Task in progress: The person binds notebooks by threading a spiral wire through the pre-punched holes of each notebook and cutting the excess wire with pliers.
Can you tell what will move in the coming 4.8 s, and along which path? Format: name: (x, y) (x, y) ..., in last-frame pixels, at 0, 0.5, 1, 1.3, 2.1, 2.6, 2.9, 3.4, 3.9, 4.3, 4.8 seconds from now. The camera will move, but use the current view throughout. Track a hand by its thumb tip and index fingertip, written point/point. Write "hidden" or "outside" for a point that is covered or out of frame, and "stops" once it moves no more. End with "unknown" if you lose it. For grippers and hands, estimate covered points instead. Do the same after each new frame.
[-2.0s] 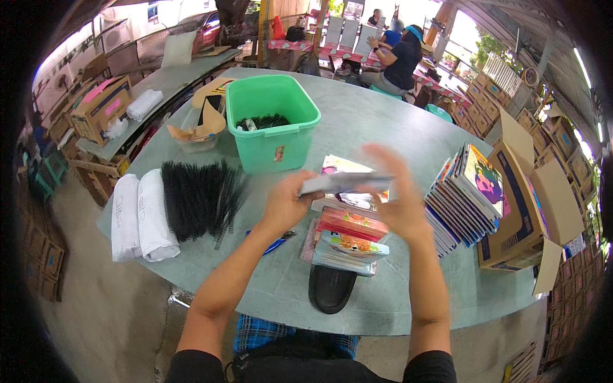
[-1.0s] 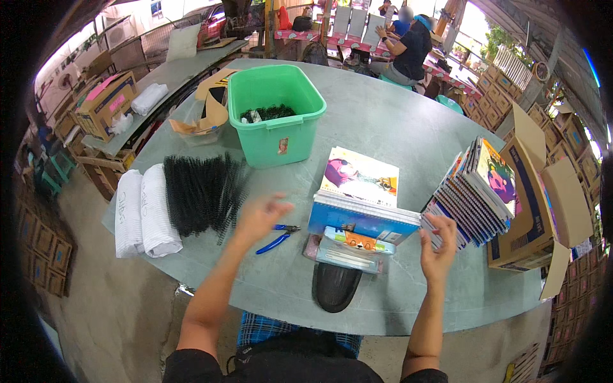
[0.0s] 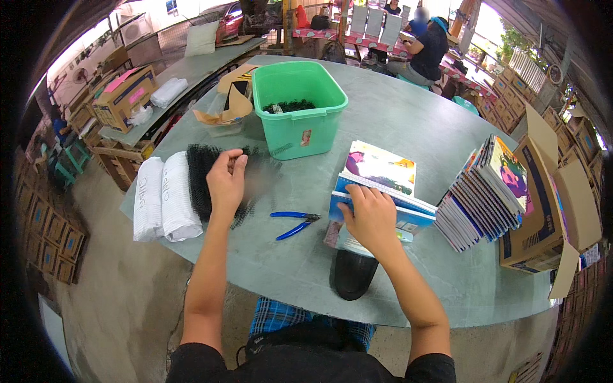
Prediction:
blue notebook with colorful cartoon cover: (381, 215) (386, 209) (384, 211) (382, 210) (380, 208) (378, 211) (370, 206) (365, 205) (380, 209) (392, 214) (361, 211)
black rubber slipper piece: (353, 275) (353, 275) (353, 275) (353, 275) (312, 183) (320, 187) (340, 217) (351, 222) (373, 215) (387, 203) (361, 274)
black spiral binding wire: (251, 177) (294, 198) (306, 191) (304, 195) (315, 188) (323, 183) (327, 178) (339, 178) (352, 190) (361, 198) (359, 198)
left hand: (245, 158)/(243, 154) (325, 213)/(327, 189) (330, 194)/(326, 187) (318, 198)/(317, 187) (322, 207)/(318, 188) (305, 186)/(306, 166) (333, 215)/(342, 201) (350, 213)/(358, 200) (363, 209)/(373, 195) (378, 203)/(390, 184) (364, 268)/(371, 249)
right hand: (342, 209)/(352, 196) (341, 206)/(349, 195) (344, 199)/(342, 190) (346, 199)/(348, 189) (381, 204)/(386, 205) (368, 203)/(373, 206) (370, 209)/(374, 206) (396, 217)/(396, 210) (405, 216)/(395, 212) (424, 210)/(394, 209) (396, 219)/(391, 210)

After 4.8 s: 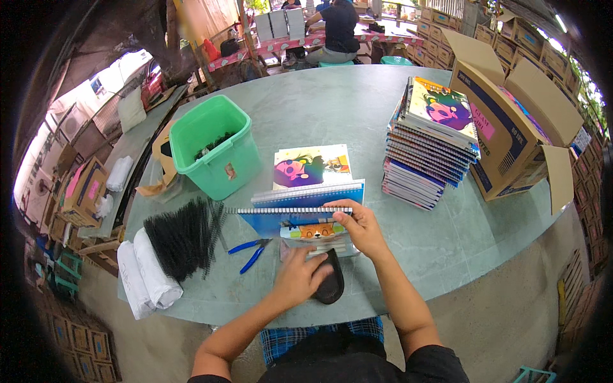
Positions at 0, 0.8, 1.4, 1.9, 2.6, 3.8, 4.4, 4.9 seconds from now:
blue notebook with colorful cartoon cover: (295, 221) (290, 219) (288, 220) (295, 216) (299, 232) (442, 107) stops
blue notebook with colorful cartoon cover: (308, 199) (308, 199) (308, 199) (308, 199) (308, 199) (308, 199) (304, 214) (302, 212)
blue-handled cutting pliers: (252, 252) (259, 248) (236, 229) (239, 227) (240, 249) (259, 275) stops
black spiral binding wire: (287, 210) (285, 208) (288, 204) (295, 202) (294, 240) hidden hidden hidden
black spiral binding wire: hidden hidden hidden hidden hidden (220, 226) (168, 232) (225, 223)
left hand: (326, 271)/(324, 251) (261, 264)/(262, 241) (252, 232)/(254, 236) (250, 230)/(260, 233) (252, 253)/(250, 246) (238, 242)/(227, 241) (158, 234)/(157, 230) (253, 223)/(250, 212)
right hand: (333, 214)/(326, 207) (322, 217)/(319, 201) (254, 213)/(239, 208) (257, 211)/(258, 202) (307, 247)/(293, 229) (434, 95)/(433, 89) (274, 216)/(266, 202) (261, 215)/(276, 204)

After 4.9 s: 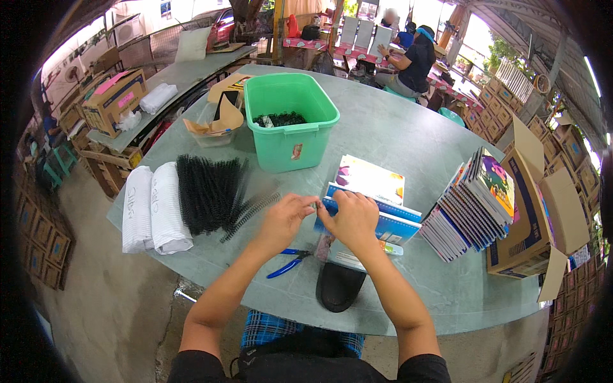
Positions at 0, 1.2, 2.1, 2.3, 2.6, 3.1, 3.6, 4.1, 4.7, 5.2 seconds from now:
blue notebook with colorful cartoon cover: (370, 222) (369, 226) (367, 223) (364, 224) (368, 224) (374, 227) (369, 223) (367, 220) (381, 226) (356, 224)
black rubber slipper piece: (340, 286) (344, 292) (322, 240) (319, 245) (321, 232) (338, 239) (346, 238) (346, 239) (361, 202) (354, 279)
black spiral binding wire: (283, 200) (296, 191) (303, 191) (298, 196) (314, 195) (341, 207) (352, 208) (359, 207) (356, 212) (354, 216)
left hand: (312, 212)/(312, 201) (346, 281)/(341, 266) (312, 238)/(327, 224) (308, 239)/(323, 229) (310, 217)/(322, 201) (336, 221)/(345, 203) (343, 218)/(349, 202) (346, 227)/(353, 211) (372, 224)/(378, 208) (357, 274)/(367, 259)
right hand: (320, 207)/(338, 203) (322, 209)/(327, 197) (370, 228)/(369, 219) (370, 228)/(369, 219) (371, 231)/(370, 222) (375, 229)/(374, 221) (382, 226)/(379, 223) (379, 225)/(377, 221) (403, 221)/(380, 218) (384, 227)/(378, 219)

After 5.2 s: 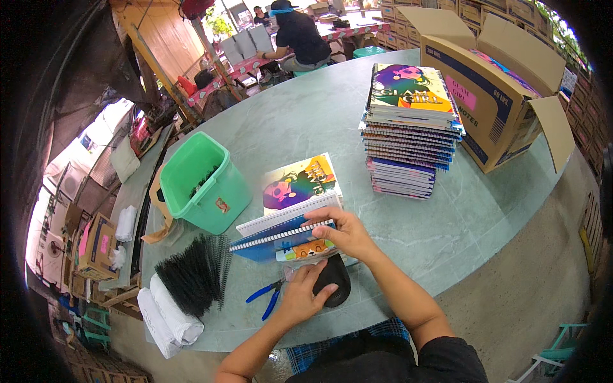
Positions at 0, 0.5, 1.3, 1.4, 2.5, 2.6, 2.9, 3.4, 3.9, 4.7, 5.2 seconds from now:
blue notebook with colorful cartoon cover: (282, 243) (281, 242) (294, 238) (292, 236) (286, 239) (286, 239) (295, 236) (309, 89) (416, 85) (399, 91) (399, 91)
blue notebook with colorful cartoon cover: (287, 220) (287, 220) (287, 220) (287, 220) (287, 220) (287, 220) (287, 220) (287, 220) (287, 220) (287, 220) (279, 242)
blue-handled cutting pliers: (267, 296) (267, 296) (249, 279) (240, 268) (227, 276) (226, 275) (243, 286) (249, 283) (249, 284) (235, 292) (235, 292)
black spiral binding wire: (280, 236) (276, 236) (278, 229) (275, 228) (279, 227) (279, 227) (290, 226) (365, 44) hidden hidden hidden
left hand: (325, 279)/(324, 261) (332, 231)/(329, 220) (268, 288)/(266, 273) (257, 278)/(263, 265) (256, 267)/(263, 260) (255, 267)/(261, 260) (266, 285)/(254, 273) (266, 283)/(251, 271) (265, 286)/(250, 274) (226, 278)/(224, 276) (227, 270)/(221, 269)
right hand: (314, 227)/(307, 221) (326, 231)/(322, 224) (248, 244)/(237, 234) (248, 245)/(232, 237) (211, 199)/(205, 179) (201, 187)/(196, 167) (293, 240)/(274, 214) (364, 74)/(363, 57) (447, 94)/(435, 82) (301, 212)/(294, 188) (272, 237)/(268, 228)

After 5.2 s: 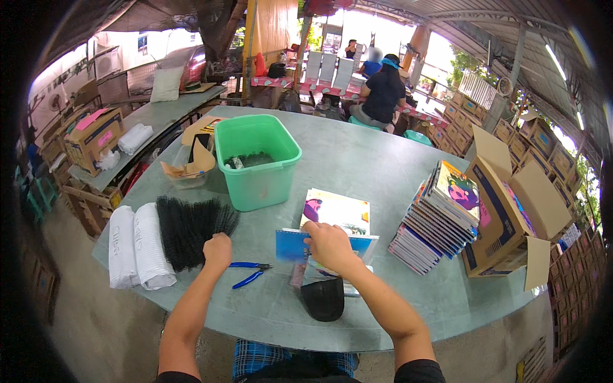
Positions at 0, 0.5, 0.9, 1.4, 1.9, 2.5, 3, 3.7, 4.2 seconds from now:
blue notebook with colorful cartoon cover: (326, 247) (330, 247) (336, 249) (336, 249) (334, 247) (333, 249) (340, 250) (334, 249) (334, 249)
black rubber slipper piece: (324, 299) (324, 299) (324, 299) (324, 299) (324, 299) (326, 300) (280, 238) (294, 284) (290, 285)
black spiral binding wire: (225, 222) (247, 230) (265, 255) (264, 239) (268, 236) (265, 228) (276, 230) (280, 231) (278, 238)
left hand: (226, 244)/(220, 240) (229, 213)/(225, 204) (283, 265)/(286, 249) (287, 239)/(285, 237) (286, 239)/(282, 231) (321, 291)/(316, 278) (271, 241)/(265, 217) (287, 276)/(280, 272) (287, 240)/(280, 232)
right hand: (309, 240)/(310, 231) (281, 234)/(296, 229) (293, 247)/(302, 237) (295, 244)/(300, 233) (293, 238)/(295, 228) (287, 234)/(291, 222) (327, 246)/(331, 238) (311, 245)/(311, 228) (299, 246)/(299, 234)

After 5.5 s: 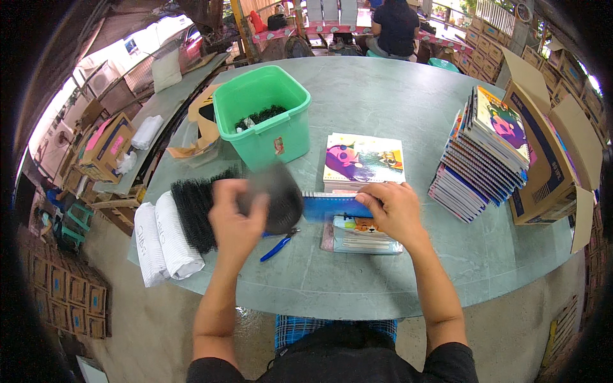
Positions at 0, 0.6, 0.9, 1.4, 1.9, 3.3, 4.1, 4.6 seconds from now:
blue notebook with colorful cartoon cover: (350, 206) (346, 203) (350, 204) (354, 201) (356, 199) (337, 210) (343, 201) (343, 206)
black rubber slipper piece: (271, 199) (314, 222) (321, 222) (340, 227) (360, 233) (352, 279) stops
blue-handled cutting pliers: (279, 243) (279, 243) (279, 243) (279, 243) (279, 243) (279, 243) (280, 227) (278, 212)
black spiral binding wire: (306, 194) (312, 188) (316, 187) (340, 185) (359, 186) (332, 200) (333, 184) (338, 191)
left hand: (262, 199)/(250, 187) (298, 213)/(302, 195) (310, 205)/(312, 185) (332, 217)/(339, 197) (357, 229)/(367, 212) (396, 218)/(398, 206) (289, 243)/(290, 228) (293, 222)/(296, 215)
right hand: (361, 198)/(365, 197) (360, 203)/(363, 201) (377, 203)/(379, 195) (383, 209)/(383, 199) (384, 209)/(383, 198) (388, 218)/(383, 203) (363, 197)/(363, 175) (304, 193)/(290, 187)

